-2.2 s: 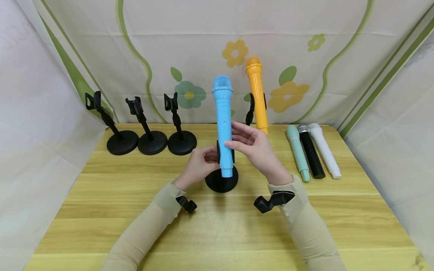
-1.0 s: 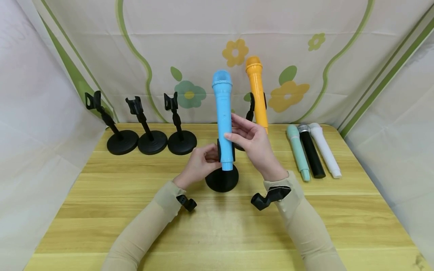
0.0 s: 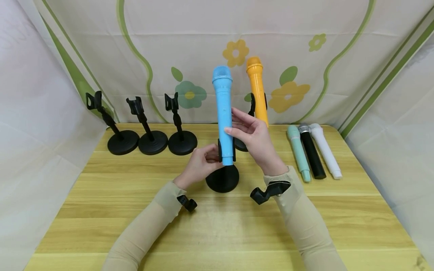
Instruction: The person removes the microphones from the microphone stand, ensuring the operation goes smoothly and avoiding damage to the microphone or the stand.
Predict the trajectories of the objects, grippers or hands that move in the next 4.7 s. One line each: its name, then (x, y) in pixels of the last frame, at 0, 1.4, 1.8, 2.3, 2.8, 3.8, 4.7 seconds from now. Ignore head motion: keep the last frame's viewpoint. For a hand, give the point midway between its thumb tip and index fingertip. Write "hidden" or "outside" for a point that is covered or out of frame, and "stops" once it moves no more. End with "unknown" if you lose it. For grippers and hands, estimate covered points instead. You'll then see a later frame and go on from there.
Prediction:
blue microphone: (225, 115) (225, 108) (225, 107) (225, 105) (225, 102) (256, 81) (274, 84)
right hand: (229, 118) (229, 110) (229, 108) (228, 106) (228, 103) (258, 85) (277, 90)

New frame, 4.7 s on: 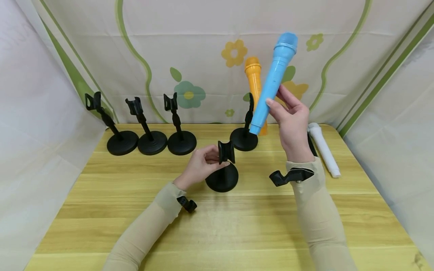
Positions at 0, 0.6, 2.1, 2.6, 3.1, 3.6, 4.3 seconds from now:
blue microphone: (272, 84) (290, 92) (291, 129) (287, 136) (284, 142) (281, 146) (281, 151)
right hand: (275, 90) (293, 99) (295, 132) (292, 139) (290, 142) (286, 145) (285, 149)

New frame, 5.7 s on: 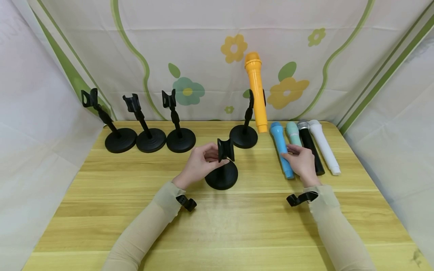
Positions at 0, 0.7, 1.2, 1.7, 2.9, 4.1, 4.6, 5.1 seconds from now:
left hand: (226, 159) (226, 159) (226, 160) (226, 160) (226, 159) (225, 153) (223, 150) (225, 149)
right hand: (286, 148) (287, 148) (288, 147) (291, 139) (267, 143) (257, 149) (251, 146) (229, 141)

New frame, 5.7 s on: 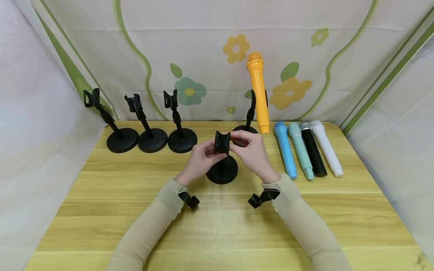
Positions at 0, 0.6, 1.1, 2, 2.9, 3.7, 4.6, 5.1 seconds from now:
black microphone stand: (222, 157) (222, 158) (222, 158) (222, 159) (222, 158) (221, 146) (212, 124) (212, 124)
right hand: (224, 139) (223, 140) (224, 141) (224, 141) (245, 142) (257, 122) (255, 107) (256, 100)

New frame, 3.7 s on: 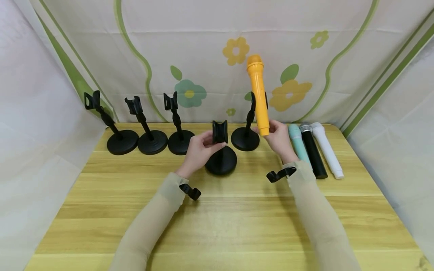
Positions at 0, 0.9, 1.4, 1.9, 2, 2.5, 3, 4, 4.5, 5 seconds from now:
orange microphone: (259, 95) (259, 95) (259, 95) (260, 97) (261, 99) (258, 111) (249, 132) (236, 146) stops
black microphone stand: (220, 148) (212, 126) stops
black microphone stand: (249, 124) (249, 124) (249, 124) (250, 125) (251, 126) (248, 139) (240, 157) (230, 168) stops
left hand: (224, 140) (215, 118) (214, 117) (211, 119) (210, 120) (215, 135) (228, 152) (233, 161) stops
right hand: (257, 124) (255, 109) (256, 102) (261, 104) (262, 104) (260, 116) (249, 134) (244, 137) (238, 134) (234, 134)

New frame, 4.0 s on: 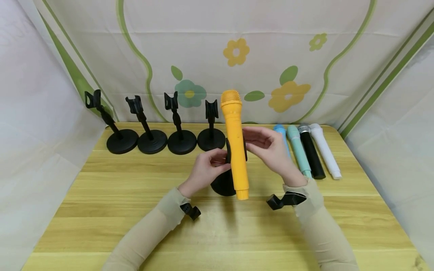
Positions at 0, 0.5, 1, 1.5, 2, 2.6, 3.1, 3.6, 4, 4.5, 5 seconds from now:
orange microphone: (236, 145) (236, 145) (235, 143) (235, 135) (233, 122) (233, 118) (233, 118) (233, 116) (233, 113) (249, 83) (273, 92)
right hand: (244, 137) (238, 133) (234, 133) (234, 124) (233, 110) (234, 108) (236, 120) (237, 123) (236, 117) (251, 89) (275, 97)

